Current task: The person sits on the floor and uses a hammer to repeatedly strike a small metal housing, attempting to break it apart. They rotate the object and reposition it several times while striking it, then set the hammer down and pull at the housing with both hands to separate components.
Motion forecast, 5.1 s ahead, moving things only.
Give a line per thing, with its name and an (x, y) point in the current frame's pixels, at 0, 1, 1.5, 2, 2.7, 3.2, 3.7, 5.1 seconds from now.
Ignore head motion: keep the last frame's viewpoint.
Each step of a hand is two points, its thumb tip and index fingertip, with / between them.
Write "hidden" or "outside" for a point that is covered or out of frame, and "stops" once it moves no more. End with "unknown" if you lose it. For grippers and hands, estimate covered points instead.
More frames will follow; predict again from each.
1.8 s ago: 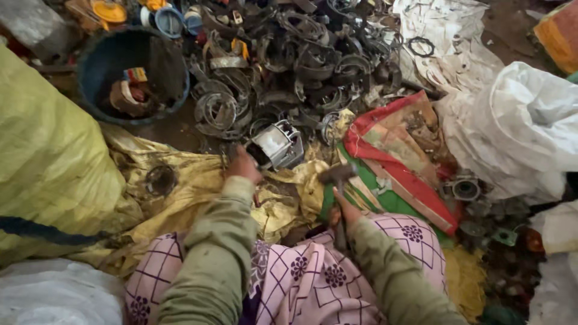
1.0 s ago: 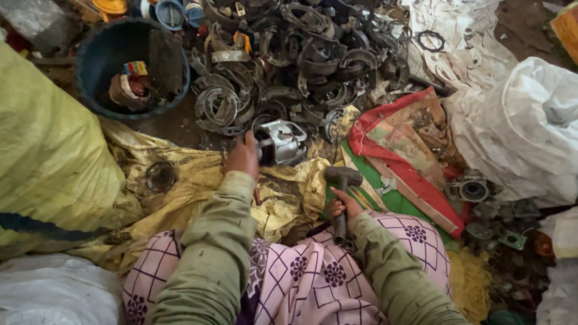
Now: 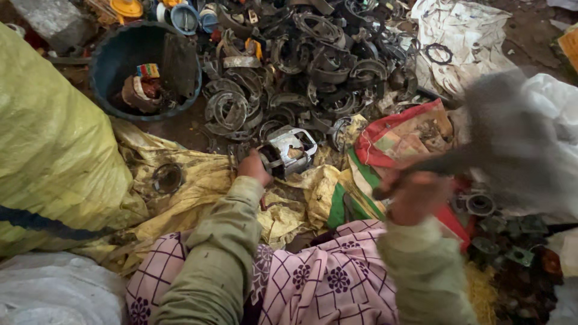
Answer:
dark steel hammer: (474, 152) (502, 122) (362, 160) (507, 151) (523, 156) (315, 167) (557, 181) (547, 168)
left hand: (268, 176)/(255, 157) (266, 175)/(252, 156) (258, 180)/(246, 164) (258, 181)/(247, 164) (264, 181)/(251, 165) (269, 184)/(259, 163) stops
right hand: (399, 178)/(391, 174) (424, 161)/(405, 158) (365, 174)/(356, 191) (429, 180)/(406, 175) (478, 185)/(437, 173) (316, 180)/(330, 192) (506, 203)/(460, 190) (573, 203)/(502, 166)

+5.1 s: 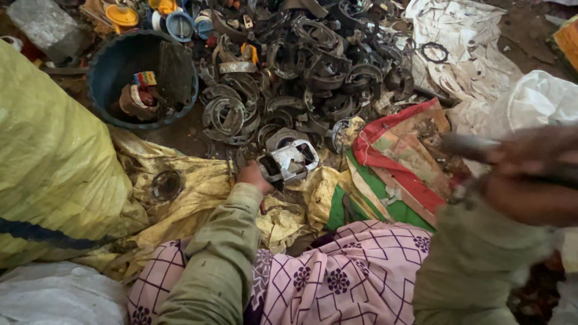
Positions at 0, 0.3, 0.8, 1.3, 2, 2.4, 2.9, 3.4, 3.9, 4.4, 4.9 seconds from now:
silver metal motor housing: (289, 162) (285, 154) (285, 163) (281, 164) (284, 168) (279, 177) (289, 189) stops
dark steel hammer: (542, 167) (333, 158) (345, 200) (341, 198) (341, 199) (339, 201) (339, 201) (325, 212) stops
left hand: (270, 187)/(254, 169) (274, 177)/(262, 164) (270, 189)/(250, 164) (266, 192)/(247, 155) (265, 198)/(248, 154) (253, 195)/(245, 157) (258, 203)/(254, 192) (256, 193)/(255, 185) (258, 197)/(255, 189) (260, 202)/(256, 192) (261, 204)/(254, 193)
right hand: (569, 201)/(499, 165) (324, 177)/(326, 191) (335, 188)/(341, 204) (333, 192)/(336, 206) (331, 196)/(334, 207) (328, 197)/(328, 206) (328, 198)/(327, 208) (316, 194)/(319, 197) (309, 190)/(308, 192) (308, 191)/(308, 191) (312, 188)/(311, 188)

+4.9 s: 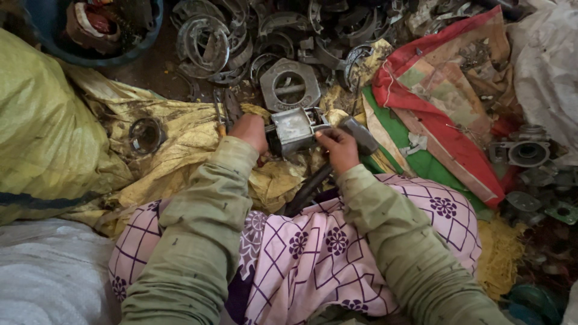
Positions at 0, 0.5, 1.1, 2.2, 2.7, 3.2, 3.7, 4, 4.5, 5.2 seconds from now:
silver metal motor housing: (295, 130) (295, 131) (290, 129) (283, 134) (284, 130) (291, 126) stops
left hand: (263, 150)/(256, 137) (260, 143)/(256, 133) (256, 137)/(255, 127) (293, 125)/(269, 121) (288, 117)/(270, 120) (276, 145)/(270, 121) (267, 133)/(267, 111) (268, 133)/(268, 113) stops
right hand: (320, 132)/(320, 131) (326, 135)/(329, 123) (322, 142)/(322, 115) (322, 160)/(311, 121) (322, 154)/(313, 118) (323, 147)/(322, 112) (324, 140)/(320, 130) (315, 148)/(314, 136) (322, 146)/(317, 135) (301, 152)/(310, 162)

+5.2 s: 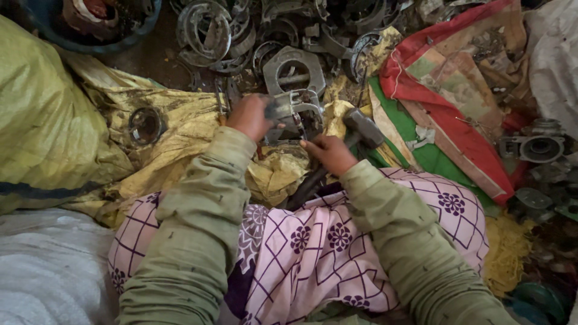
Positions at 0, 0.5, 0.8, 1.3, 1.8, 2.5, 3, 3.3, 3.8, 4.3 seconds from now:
left hand: (274, 125)/(274, 106) (272, 121)/(270, 102) (271, 125)/(268, 104) (270, 125)/(269, 105) (274, 124)/(272, 103) (276, 123)/(269, 106) (272, 126)/(269, 105) (272, 125)/(271, 104) (274, 124)/(277, 111) (278, 126)/(276, 118)
right hand: (304, 144)/(313, 155) (260, 224)/(262, 222) (319, 131)/(313, 139) (302, 133)/(302, 148) (299, 137)/(303, 147) (321, 129)/(312, 154) (302, 130)/(306, 145) (301, 131)/(306, 146) (302, 133)/(304, 150) (314, 149)/(326, 150)

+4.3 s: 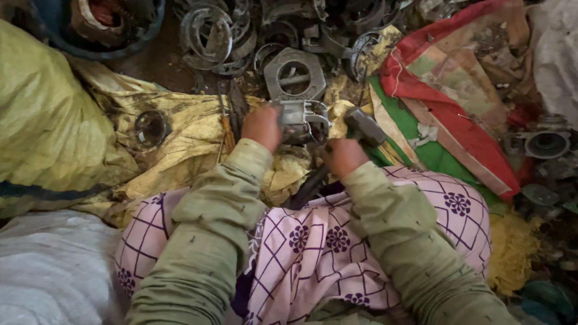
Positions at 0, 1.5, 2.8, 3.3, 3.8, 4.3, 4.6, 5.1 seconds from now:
right hand: (317, 149)/(329, 150) (321, 136)/(330, 133) (315, 138)/(323, 134) (312, 140)/(321, 134) (314, 150)/(325, 145) (313, 145)/(323, 136) (299, 142)/(314, 132) (312, 139)/(323, 142)

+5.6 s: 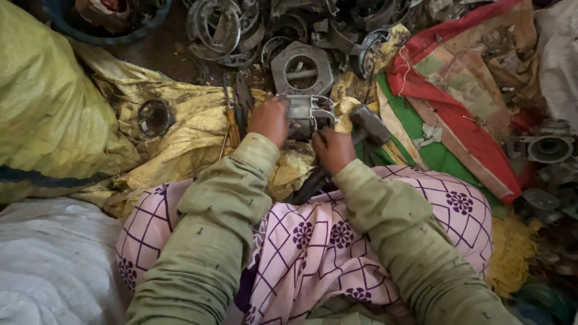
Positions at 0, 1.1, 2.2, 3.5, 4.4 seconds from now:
silver metal motor housing: (307, 116) (300, 120) (296, 114) (302, 75) (301, 81)
dark steel hammer: (350, 145) (350, 145) (350, 145) (352, 141) (371, 139)
left hand: (284, 117)/(286, 110) (273, 109)/(272, 103) (268, 140)/(263, 107) (295, 110)/(275, 84) (263, 93)/(258, 61)
right hand: (313, 135)/(318, 138) (325, 128)/(338, 134) (324, 117)/(332, 124) (336, 150)/(333, 156) (362, 139)/(362, 143)

